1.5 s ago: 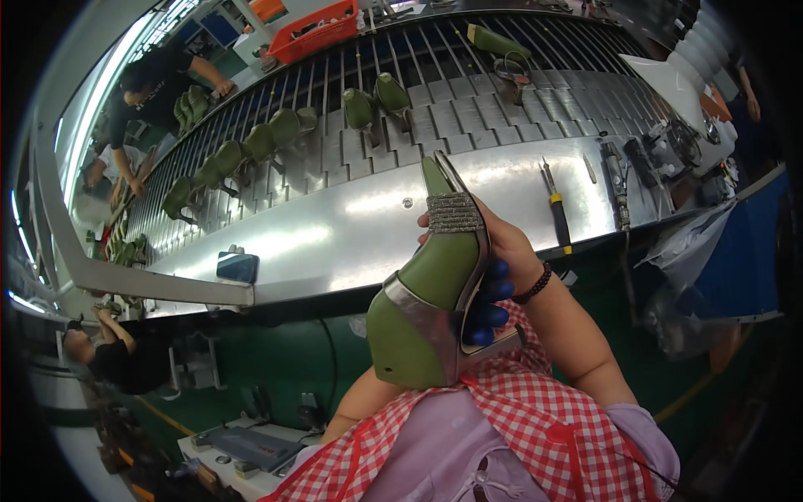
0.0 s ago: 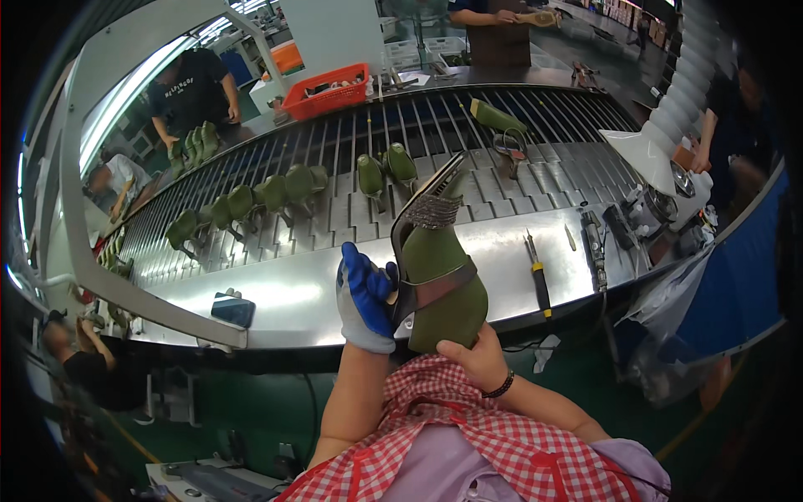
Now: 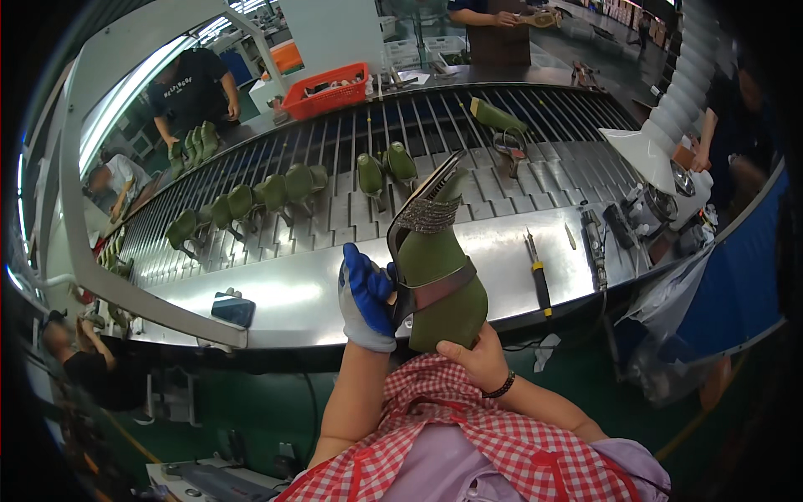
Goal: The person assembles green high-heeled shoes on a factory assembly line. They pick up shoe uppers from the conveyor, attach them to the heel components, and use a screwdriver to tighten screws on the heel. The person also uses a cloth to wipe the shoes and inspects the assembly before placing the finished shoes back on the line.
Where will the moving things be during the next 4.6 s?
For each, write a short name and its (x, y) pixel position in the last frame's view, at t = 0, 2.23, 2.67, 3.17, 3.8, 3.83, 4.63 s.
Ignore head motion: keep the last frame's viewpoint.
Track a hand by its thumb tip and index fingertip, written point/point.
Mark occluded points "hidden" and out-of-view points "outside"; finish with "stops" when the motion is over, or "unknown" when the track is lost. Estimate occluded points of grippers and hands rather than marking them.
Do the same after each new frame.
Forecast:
metallic high-heeled sandal with rhinestone strap: (408, 264) (491, 149) stops
green plastic shoe last: (438, 266) (454, 111) stops
metallic high-heeled sandal with rhinestone strap: (404, 177) (404, 177) (404, 162) (412, 188) (324, 275) (326, 276) (316, 276)
green plastic shoe last: (399, 161) (399, 161) (401, 147) (415, 165) (310, 263) (312, 265) (305, 264)
left hand: (349, 248)/(358, 285) (397, 267)/(384, 249) (393, 269)/(382, 252) (384, 256)/(382, 245) (316, 289)/(353, 260) (315, 291)/(350, 261) (317, 295)/(336, 268)
right hand: (442, 343)/(447, 310) (486, 160)/(514, 143) (406, 163)/(418, 156) (449, 195)/(450, 184) (397, 332)/(394, 311) (398, 333)/(395, 314) (399, 332)/(404, 322)

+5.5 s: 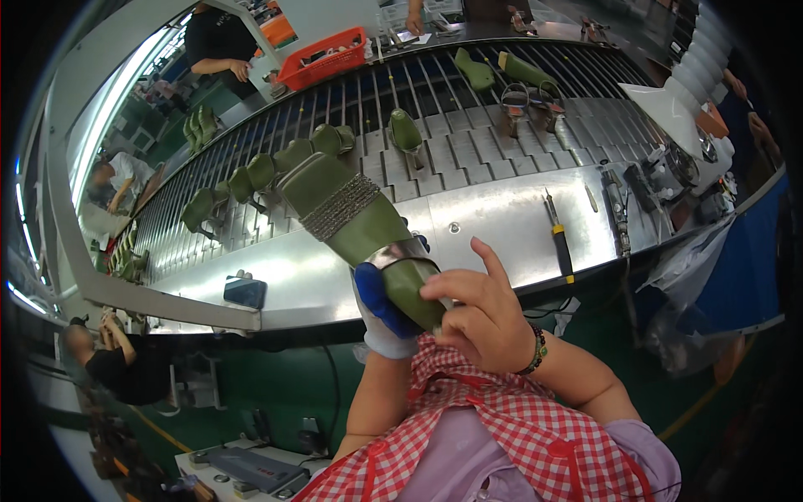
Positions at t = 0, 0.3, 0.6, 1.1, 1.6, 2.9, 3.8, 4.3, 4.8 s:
metallic high-heeled sandal with rhinestone strap: (376, 242) (399, 276) (438, 303) (425, 292) (418, 217) (377, 237) (304, 241) (370, 221) (374, 229)
green plastic shoe last: (369, 233) (378, 268) (413, 292) (401, 281) (443, 201) (396, 243) (475, 147) (447, 87) (447, 87)
left hand: (345, 267)/(381, 226) (341, 258)/(414, 235) (376, 274)/(461, 266) (353, 268)/(444, 252) (316, 266)/(311, 230) (336, 255)/(351, 267) (258, 273)/(277, 298) (322, 261)/(347, 279) (314, 263)/(338, 301)
right hand: (434, 337)/(449, 330) (491, 244)/(487, 247) (464, 216)/(454, 225) (481, 230)/(462, 224) (472, 273)/(449, 250) (435, 335)/(412, 306) (487, 171)/(492, 163) (412, 302)/(394, 263) (413, 309)/(399, 267)

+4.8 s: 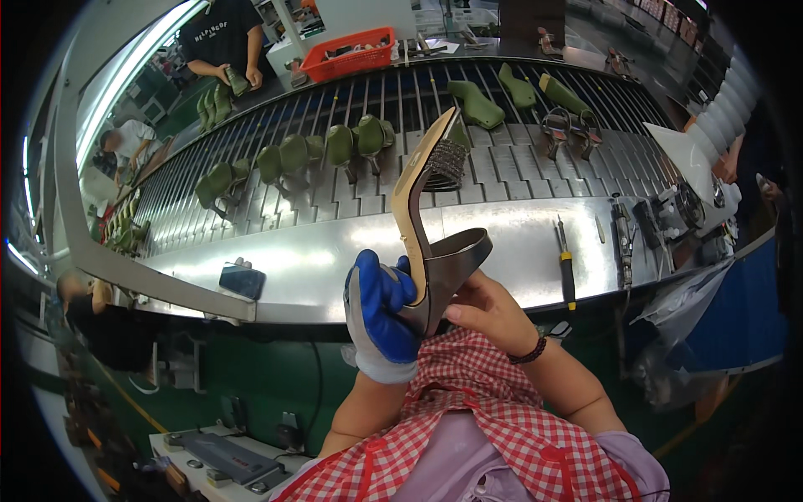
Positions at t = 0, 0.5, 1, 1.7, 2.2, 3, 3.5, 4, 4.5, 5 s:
metallic high-heeled sandal with rhinestone strap: (424, 232) (453, 230) (495, 226) (497, 211) (476, 147) (475, 129) stops
metallic high-heeled sandal with rhinestone strap: (458, 151) (458, 151) (458, 151) (458, 140) (363, 207) (429, 252) (448, 248) (435, 249) stops
green plastic shoe last: (454, 135) (454, 135) (454, 135) (457, 129) (356, 194) (425, 259) (443, 262) (431, 261) stops
left hand: (359, 257)/(376, 298) (397, 258)/(407, 279) (402, 258)/(396, 248) (470, 137)/(451, 136) (308, 248)/(335, 222) (422, 318)/(426, 260) (425, 325)/(427, 268) (428, 320)/(430, 263) (427, 318)/(428, 261) (422, 322)/(426, 265)
right hand: (448, 313)/(434, 271) (456, 298)/(458, 257) (498, 257)/(505, 235) (505, 255)/(512, 237) (487, 155)/(494, 149) (453, 289)/(448, 275) (449, 286)/(455, 279) (452, 292)/(458, 281) stops

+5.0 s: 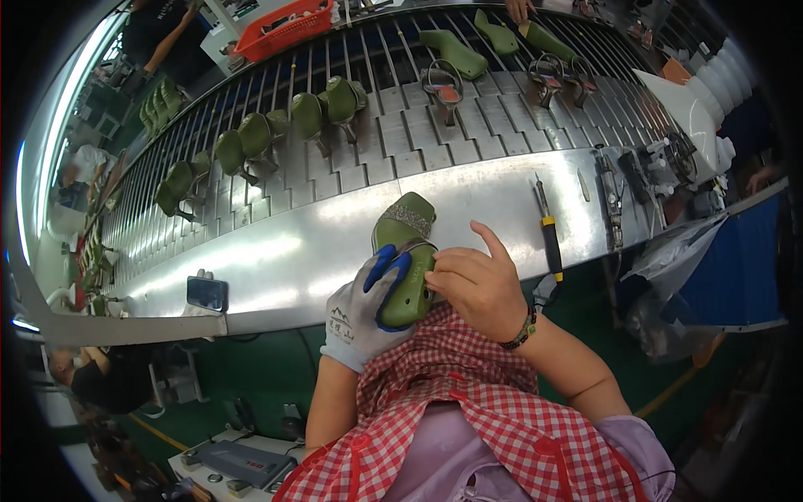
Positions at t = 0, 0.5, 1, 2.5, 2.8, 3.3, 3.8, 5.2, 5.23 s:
metallic high-heeled sandal with rhinestone strap: (408, 242) (404, 245) (401, 246) (379, 282) (381, 288) (370, 290) (354, 227) (347, 266) (332, 264)
green plastic shoe last: (405, 259) (399, 260) (398, 262) (357, 268) (360, 276) (338, 285) (353, 239) (359, 280) (346, 283)
left hand: (408, 314)/(404, 257) (411, 317)/(407, 264) (411, 317)/(406, 261) (306, 317)/(342, 284) (311, 323)/(349, 290) (307, 338)/(334, 289) (382, 333)/(382, 284) (282, 251)/(289, 272) (279, 254)/(286, 270)
right hand: (436, 287)/(437, 279) (437, 287)/(438, 282) (435, 281)/(435, 274) (459, 230)/(464, 228) (461, 241)/(466, 233) (437, 279)/(440, 228) (386, 337)/(388, 266) (410, 355)/(417, 284) (408, 357)/(413, 284)

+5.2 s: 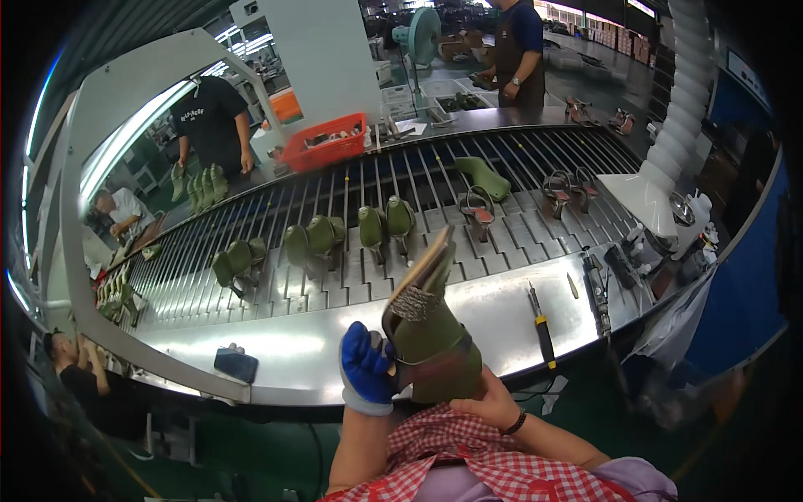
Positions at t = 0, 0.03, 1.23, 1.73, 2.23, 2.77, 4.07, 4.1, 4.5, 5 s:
metallic high-heeled sandal with rhinestone strap: (412, 339) (402, 336) (392, 332) (314, 276) (366, 345) (359, 334) (391, 345) (390, 346) (399, 346) (402, 350)
green plastic shoe last: (435, 334) (430, 333) (412, 340) (413, 414) (448, 272) (434, 163) stops
yellow and black soldering iron: (542, 329) (542, 329) (542, 329) (542, 329) (542, 329) hidden (553, 317) (555, 314) (518, 349) (465, 379)
left hand: (356, 327)/(360, 344) (355, 328)/(360, 340) (350, 322)/(348, 342) (293, 294)/(297, 304) (325, 350)/(327, 353) (352, 350)/(347, 341) (384, 372)/(408, 344) (385, 373)/(409, 345) (390, 370)/(411, 345) (398, 376)/(415, 353)
right hand: (451, 408)/(456, 358) (451, 408)/(453, 358) (431, 418)/(415, 393) (461, 437)/(432, 422) (457, 289)/(455, 291) (493, 299)/(488, 283) (556, 331)/(554, 316) (557, 326)/(559, 310) (544, 380)/(541, 346) (485, 406)/(478, 381)

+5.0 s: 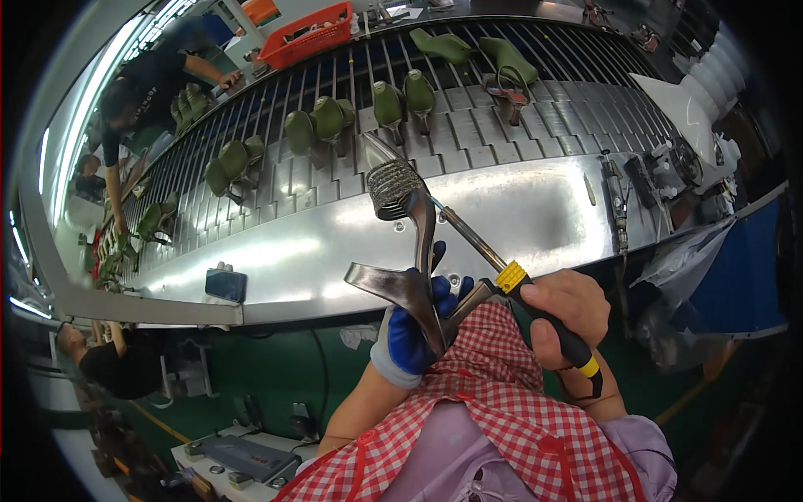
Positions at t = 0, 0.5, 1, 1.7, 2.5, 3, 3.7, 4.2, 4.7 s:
metallic high-heeled sandal with rhinestone strap: (414, 245) (408, 249) (410, 250) (363, 256) (395, 219) (476, 139) (481, 97) stops
metallic high-heeled sandal with rhinestone strap: (422, 108) (422, 108) (422, 108) (422, 108) (422, 108) (422, 108) (424, 96) (426, 117) (301, 214)
green plastic shoe last: (419, 92) (419, 92) (419, 92) (419, 92) (419, 92) (419, 92) (416, 83) (423, 95) (294, 217)
yellow and black soldering iron: (517, 284) (502, 303) (508, 287) (536, 233) (518, 233) stops
left hand: (413, 276)/(431, 247) (400, 287)/(419, 254) (405, 288)/(427, 255) (371, 275)/(397, 254) (399, 256)/(408, 244) (380, 242)/(380, 227) (376, 173)/(374, 160) (377, 175)/(375, 158) (290, 228)/(334, 196)
right hand: (530, 321)/(527, 286) (516, 334)/(509, 309) (523, 325)/(519, 293) (541, 250)/(529, 235) (478, 295)/(474, 254) (488, 147)/(482, 147) (416, 92)/(437, 83) (454, 108)/(461, 95) (353, 294)/(341, 242)

